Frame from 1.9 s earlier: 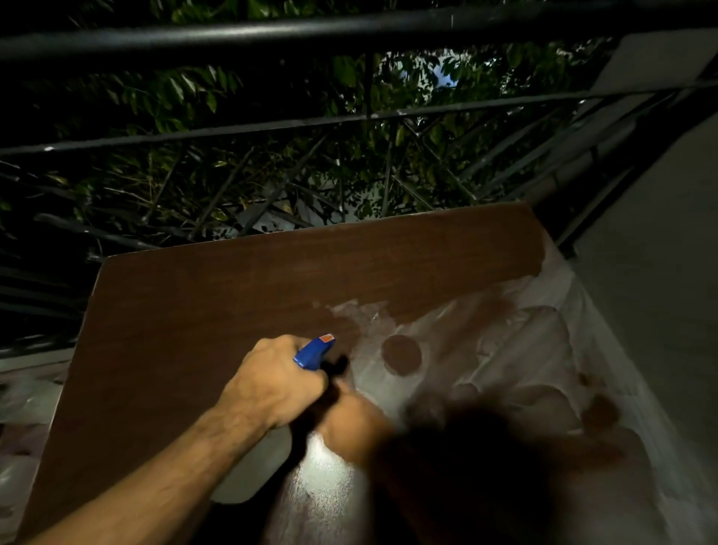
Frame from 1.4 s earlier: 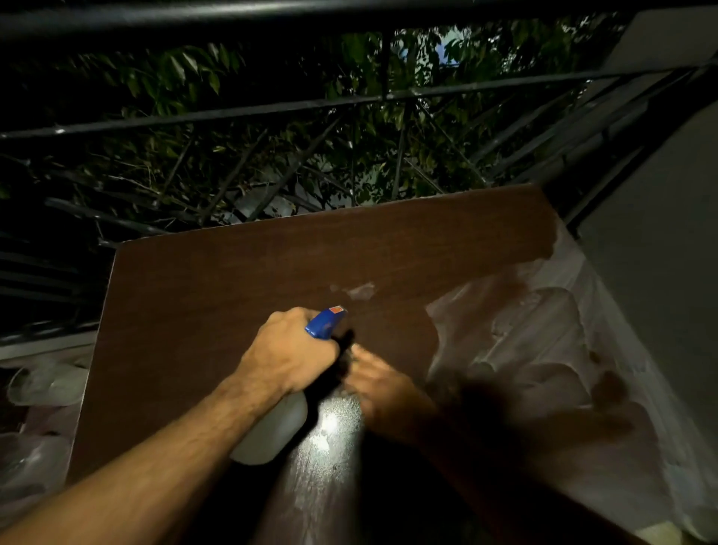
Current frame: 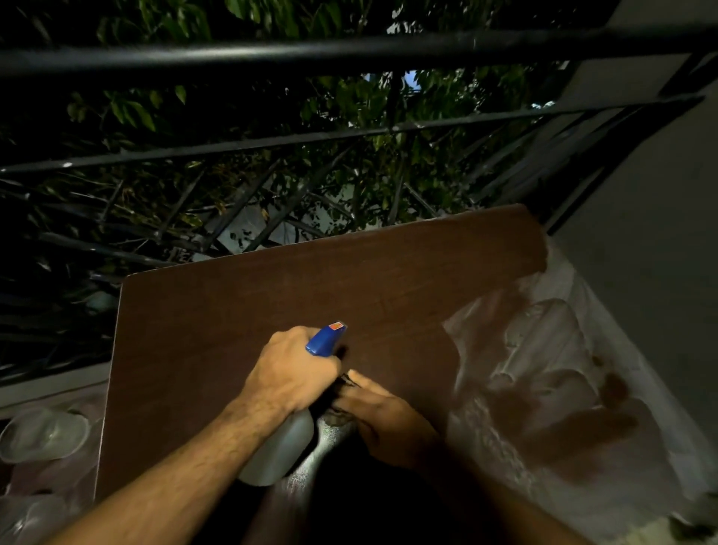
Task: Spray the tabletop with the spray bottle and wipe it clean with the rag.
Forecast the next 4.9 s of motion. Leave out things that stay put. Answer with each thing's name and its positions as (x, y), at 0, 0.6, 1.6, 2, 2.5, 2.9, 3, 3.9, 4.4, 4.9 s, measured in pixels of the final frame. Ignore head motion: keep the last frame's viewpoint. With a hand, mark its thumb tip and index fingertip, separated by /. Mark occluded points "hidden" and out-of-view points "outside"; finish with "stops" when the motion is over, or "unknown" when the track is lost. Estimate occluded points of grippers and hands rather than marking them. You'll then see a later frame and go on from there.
white spray bottle with blue nozzle: (286, 427) (355, 411) (445, 372) (447, 371) (453, 382) (456, 389) (455, 390) (479, 377) (487, 373) (509, 352)
small striped rag: (340, 405) (388, 385) (494, 306) (451, 384) (456, 369) (485, 305) (493, 301) (509, 367) (525, 296) (531, 283)
left hand: (329, 364)/(336, 362) (389, 347)/(383, 355) (472, 322)/(468, 326) (471, 318)/(466, 325) (474, 326)/(473, 333) (479, 330)/(474, 334) (478, 332)/(472, 335) (497, 323)/(495, 329) (507, 321)/(506, 327) (520, 311)/(540, 311)
right hand: (363, 413)/(338, 395) (400, 412)/(380, 393) (509, 317)/(494, 297) (473, 385)/(449, 373) (477, 385)/(456, 380) (499, 315)/(483, 296) (506, 314)/(490, 293) (529, 376)/(501, 360) (537, 315)/(521, 292) (544, 292)/(530, 271)

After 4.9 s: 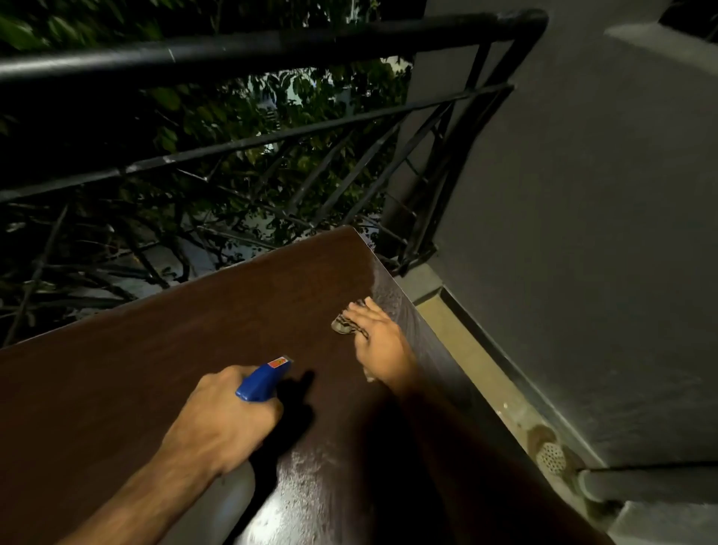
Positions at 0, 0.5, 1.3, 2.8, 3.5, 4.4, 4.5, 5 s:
white spray bottle with blue nozzle: (228, 485) (260, 430) (257, 422) (281, 495) outside outside outside outside
small striped rag: (349, 325) (340, 365) (364, 280) (411, 327) (425, 403) (399, 515) (410, 502) (443, 531)
left hand: (270, 402)/(282, 403) (295, 359)/(297, 369) (294, 350)/(286, 362) (327, 412)/(322, 422) (338, 462)/(335, 480) outside outside outside
right hand: (362, 334)/(347, 310) (357, 366)/(340, 347) (376, 283)/(365, 265) (420, 338)/(411, 317) (432, 431)/(421, 402) outside/(386, 520) (439, 515)/(430, 476) outside/(443, 521)

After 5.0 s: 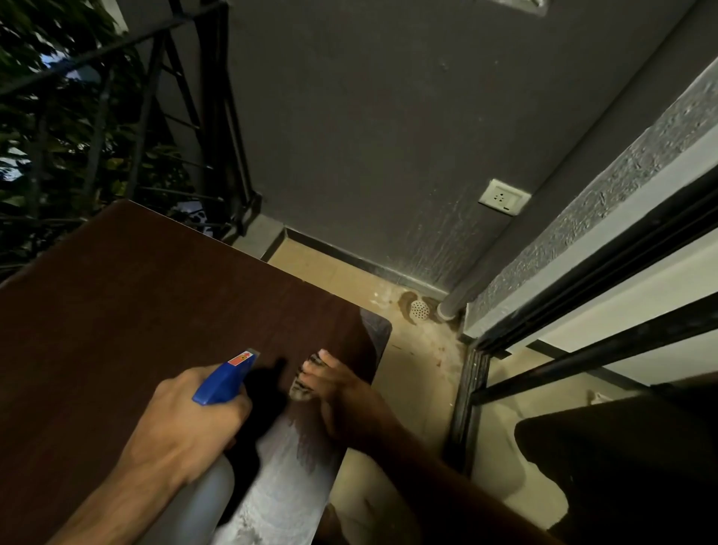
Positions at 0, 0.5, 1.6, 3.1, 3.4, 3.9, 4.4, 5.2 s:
white spray bottle with blue nozzle: (202, 485) (211, 488) outside outside outside outside outside outside
small striped rag: (304, 382) (344, 345) (314, 364) (199, 504) outside outside (172, 488) outside
left hand: (238, 402)/(233, 414) (249, 401)/(246, 411) (169, 540)/outside outside outside outside outside outside
right hand: (320, 393)/(303, 376) (348, 361)/(341, 342) (325, 380)/(319, 351) (213, 534)/(203, 494) outside outside (193, 498)/(173, 466) outside

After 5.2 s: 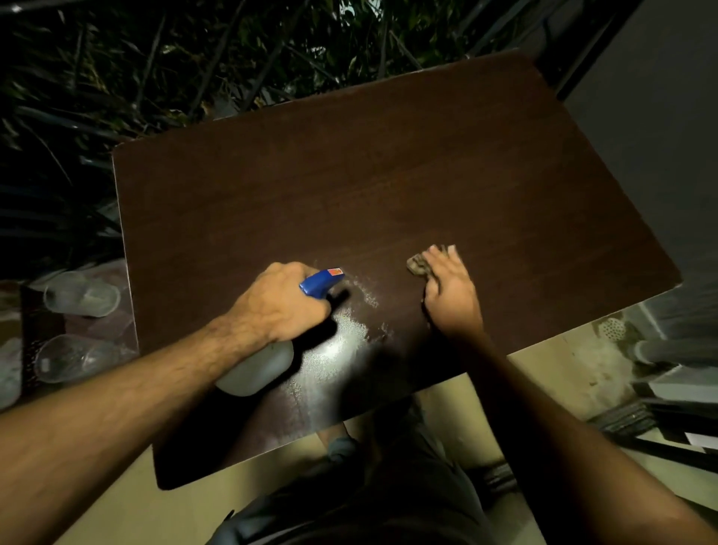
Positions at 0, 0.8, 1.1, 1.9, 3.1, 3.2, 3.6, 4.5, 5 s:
white spray bottle with blue nozzle: (267, 356) (256, 354) (255, 372) (254, 413) (238, 421) (238, 429) (239, 434) (265, 399) (276, 376)
small striped rag: (422, 265) (384, 256) (339, 334) (333, 374) (290, 330) (293, 349) (311, 409) (359, 358) (374, 263)
left hand: (325, 302)/(316, 309) (304, 291)/(297, 299) (298, 303)/(291, 313) (289, 340)/(283, 346) (263, 343)/(259, 353) (262, 347)/(254, 359) (260, 350)/(251, 364) (283, 320)/(278, 325) (295, 306)/(289, 307)
right hand: (437, 281)/(428, 254) (400, 273)/(390, 246) (369, 345)/(339, 326) (364, 369)/(332, 359) (314, 340)/(283, 332) (313, 355)/(286, 354) (333, 394)/(306, 402) (374, 367)/(365, 371) (392, 275)/(371, 254)

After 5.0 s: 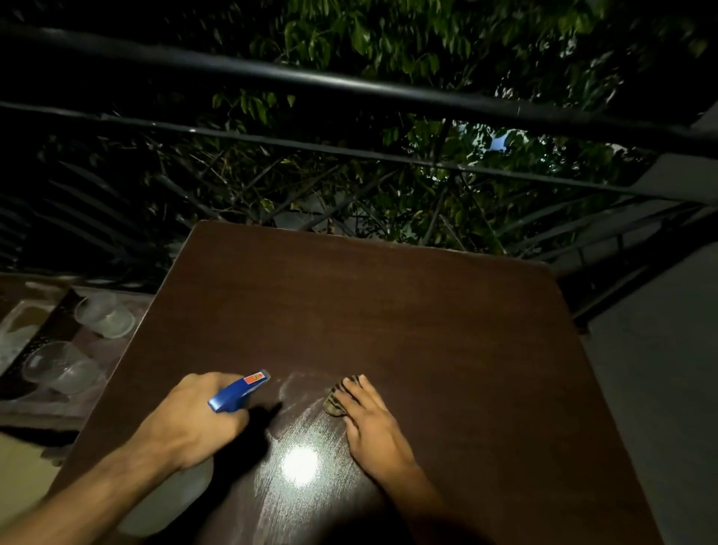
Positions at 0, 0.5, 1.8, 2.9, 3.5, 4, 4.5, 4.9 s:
white spray bottle with blue nozzle: (179, 479) (220, 442) (378, 299) (390, 288) (355, 294) (311, 294) (317, 300) (413, 289)
small striped rag: (340, 400) (321, 429) (469, 274) (491, 256) (400, 246) (348, 239) (429, 261) (532, 277)
left hand: (237, 414)/(231, 414) (259, 400)/(252, 401) (407, 269)/(404, 272) (413, 260)/(414, 264) (376, 260)/(375, 264) (333, 257)/(331, 260) (345, 273)/(344, 272) (440, 264)/(439, 265)
right hand: (351, 420)/(341, 390) (338, 436)/(324, 419) (479, 283)/(477, 263) (490, 264)/(499, 251) (410, 256)/(416, 234) (351, 252)/(354, 226) (446, 267)/(442, 249) (540, 284)/(541, 268)

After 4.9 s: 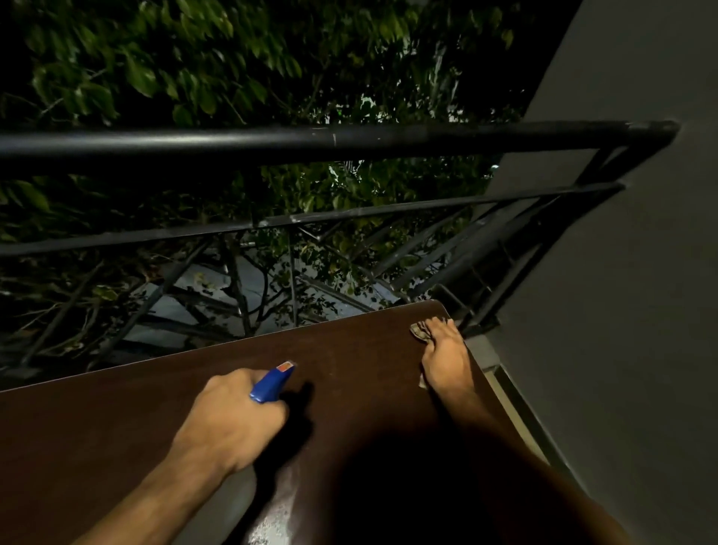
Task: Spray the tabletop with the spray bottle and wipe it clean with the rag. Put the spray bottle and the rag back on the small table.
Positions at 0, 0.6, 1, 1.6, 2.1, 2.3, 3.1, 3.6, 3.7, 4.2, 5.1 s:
white spray bottle with blue nozzle: (229, 488) (266, 433) (252, 453) (151, 534) outside outside hidden hidden hidden hidden outside
small striped rag: (424, 331) (407, 302) (394, 317) (384, 348) (232, 339) (148, 332) outside outside outside outside outside
left hand: (276, 405)/(270, 415) (298, 368)/(302, 370) (285, 374)/(278, 383) (182, 417)/(163, 430) outside outside unknown
right hand: (435, 339)/(431, 316) (424, 312)/(415, 292) (408, 330)/(394, 308) (391, 360)/(382, 336) (248, 352)/(235, 316) (167, 346)/(152, 308) outside outside outside outside outside

